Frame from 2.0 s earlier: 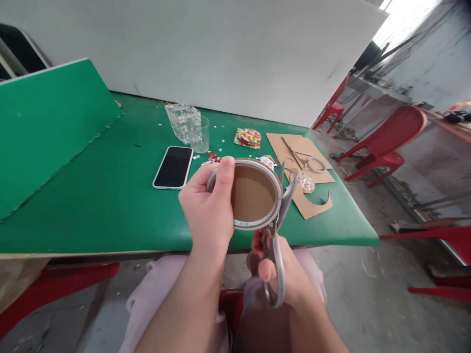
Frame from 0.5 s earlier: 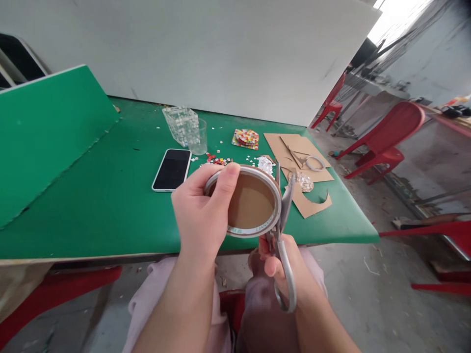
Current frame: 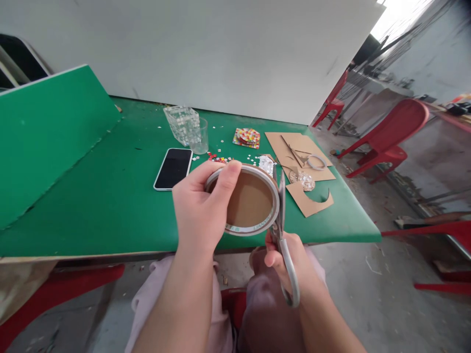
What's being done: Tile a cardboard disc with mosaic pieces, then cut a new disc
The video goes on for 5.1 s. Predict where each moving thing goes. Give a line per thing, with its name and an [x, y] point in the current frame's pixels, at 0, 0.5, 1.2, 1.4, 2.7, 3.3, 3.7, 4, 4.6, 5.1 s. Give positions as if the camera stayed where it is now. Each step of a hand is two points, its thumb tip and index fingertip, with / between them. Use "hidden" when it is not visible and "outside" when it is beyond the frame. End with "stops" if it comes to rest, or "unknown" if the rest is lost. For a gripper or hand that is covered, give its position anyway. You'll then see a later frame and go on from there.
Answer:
tape roll with cardboard disc: [244, 200] [243, 200] [245, 200] [245, 200] [249, 203] [248, 203] [247, 203] [252, 207] [251, 207] [257, 210]
large grey-handled scissors: [280, 234] [276, 232] [278, 235] [280, 235] [282, 236] [283, 237] [282, 232] [285, 238] [286, 238] [290, 242]
left hand: [237, 161]/[231, 185] [232, 162]/[227, 186] [234, 161]/[230, 189] [235, 161]/[229, 189] [239, 164]/[235, 189] [240, 164]/[236, 188] [238, 164]/[235, 188] [246, 168]/[240, 189] [247, 171]/[240, 191] [256, 177]/[247, 196]
right hand: [269, 260]/[276, 255] [291, 286]/[262, 254] [274, 273]/[267, 253] [276, 272]/[272, 257] [280, 279]/[259, 246] [277, 270]/[273, 256] [296, 277]/[271, 257] [289, 280]/[273, 253] [281, 267]/[282, 258] [292, 279]/[278, 258]

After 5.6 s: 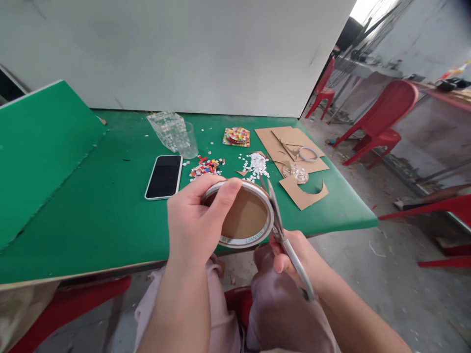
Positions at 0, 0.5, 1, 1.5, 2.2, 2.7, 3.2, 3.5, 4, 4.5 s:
tape roll with cardboard disc: [239, 214] [244, 218] [240, 219] [241, 216] [242, 219] [245, 221] [245, 222] [248, 225] stops
left hand: [236, 179]/[232, 196] [245, 185]/[240, 201] [244, 186]/[237, 203] [237, 182]/[235, 199] [239, 184]/[235, 199] [244, 188]/[238, 203] [244, 188]/[241, 206] [249, 194]/[245, 207] [249, 196]/[243, 209] [252, 199]/[249, 212]
right hand: [279, 266]/[280, 255] [282, 280]/[271, 254] [283, 275]/[279, 259] [291, 285]/[268, 258] [279, 275]/[272, 259] [296, 287]/[275, 262] [286, 276]/[284, 260] [301, 284]/[282, 261] [287, 274]/[284, 262] [307, 285]/[278, 261]

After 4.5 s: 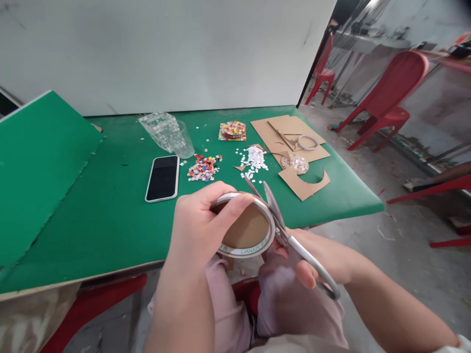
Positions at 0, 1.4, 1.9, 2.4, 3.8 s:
tape roll with cardboard disc: [242, 225] [242, 227] [244, 229] [244, 233] [245, 238]
left hand: [243, 194]/[242, 208] [248, 195]/[245, 183] [249, 196]/[235, 160] [251, 200]/[237, 160] [254, 205]/[237, 163]
right hand: [302, 278]/[278, 254] [305, 274]/[287, 257] [303, 289]/[283, 254] [285, 282]/[285, 255] [300, 276]/[302, 259]

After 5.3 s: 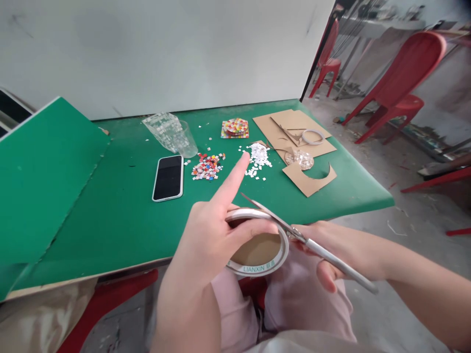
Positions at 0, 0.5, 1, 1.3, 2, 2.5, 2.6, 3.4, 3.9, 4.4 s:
tape roll with cardboard disc: [255, 242] [253, 242] [255, 245] [254, 246] [262, 248] [261, 247] [261, 248] [262, 251] stops
large grey-handled scissors: [299, 236] [300, 233] [302, 234] [305, 235] [305, 241] [304, 238] [304, 238] [301, 245] stops
left hand: [267, 215]/[241, 157] [266, 215]/[242, 158] [277, 222]/[246, 159] [273, 222]/[245, 162] [281, 219]/[246, 154] [277, 218]/[252, 158] [275, 217]/[252, 158] [278, 222]/[254, 152] [272, 222]/[246, 156] [272, 219]/[248, 153]
right hand: [301, 282]/[294, 258] [297, 274]/[310, 256] [298, 277]/[315, 255] [299, 273]/[318, 255] [319, 297]/[295, 259] [304, 281]/[306, 266] [304, 281]/[305, 265] [331, 290]/[304, 270] [334, 310]/[304, 273] [313, 287]/[308, 275]

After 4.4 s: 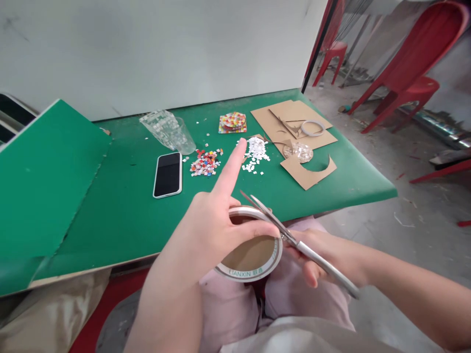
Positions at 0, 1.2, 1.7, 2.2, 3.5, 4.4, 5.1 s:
tape roll with cardboard disc: [248, 244] [245, 245] [248, 248] [246, 249] [250, 218] [258, 198] [252, 199]
large grey-handled scissors: [291, 239] [290, 239] [291, 240] [291, 240] [285, 219] [292, 200] [307, 178]
left hand: [260, 212]/[236, 147] [260, 214]/[240, 151] [270, 220]/[248, 151] [265, 219]/[246, 154] [258, 192]/[255, 156] [268, 186]/[259, 148] [259, 174]/[253, 181]
right hand: [298, 276]/[299, 266] [291, 279]/[286, 260] [308, 296]/[269, 249] [297, 280]/[270, 257] [283, 242]/[294, 242] [294, 211]/[298, 224] [265, 194]/[268, 203]

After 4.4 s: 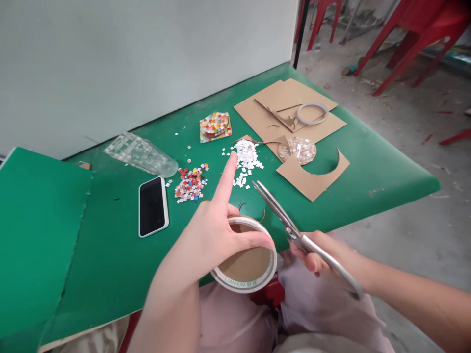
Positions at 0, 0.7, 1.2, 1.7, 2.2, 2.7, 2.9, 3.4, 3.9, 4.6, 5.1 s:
tape roll with cardboard disc: [244, 255] [237, 253] [229, 254] [228, 239] [227, 238] [220, 248] [218, 256] [197, 287] [196, 283] [200, 288] [169, 299]
large grey-handled scissors: [295, 234] [310, 213] [312, 216] [277, 207] [275, 205] [295, 233] [300, 255] [315, 272] [305, 277] [299, 253] [249, 276]
left hand: [256, 231]/[239, 172] [239, 223]/[235, 226] [179, 265]/[194, 221] [198, 225]/[212, 210] [196, 224]/[213, 208] [174, 269]/[199, 244] [166, 278]/[194, 258] [144, 299]/[181, 269] [143, 286]/[182, 272] [150, 308]/[173, 286] [122, 291]/[158, 278]
right hand: [297, 264]/[307, 264] [254, 244]/[263, 247] [255, 241]/[266, 235] [245, 234]/[254, 240] [244, 230]/[254, 241] [245, 245]/[254, 246] [240, 261]/[246, 261] [232, 280]/[230, 268] [228, 277]/[229, 274] [236, 271]/[240, 264] [237, 345]/[240, 280]

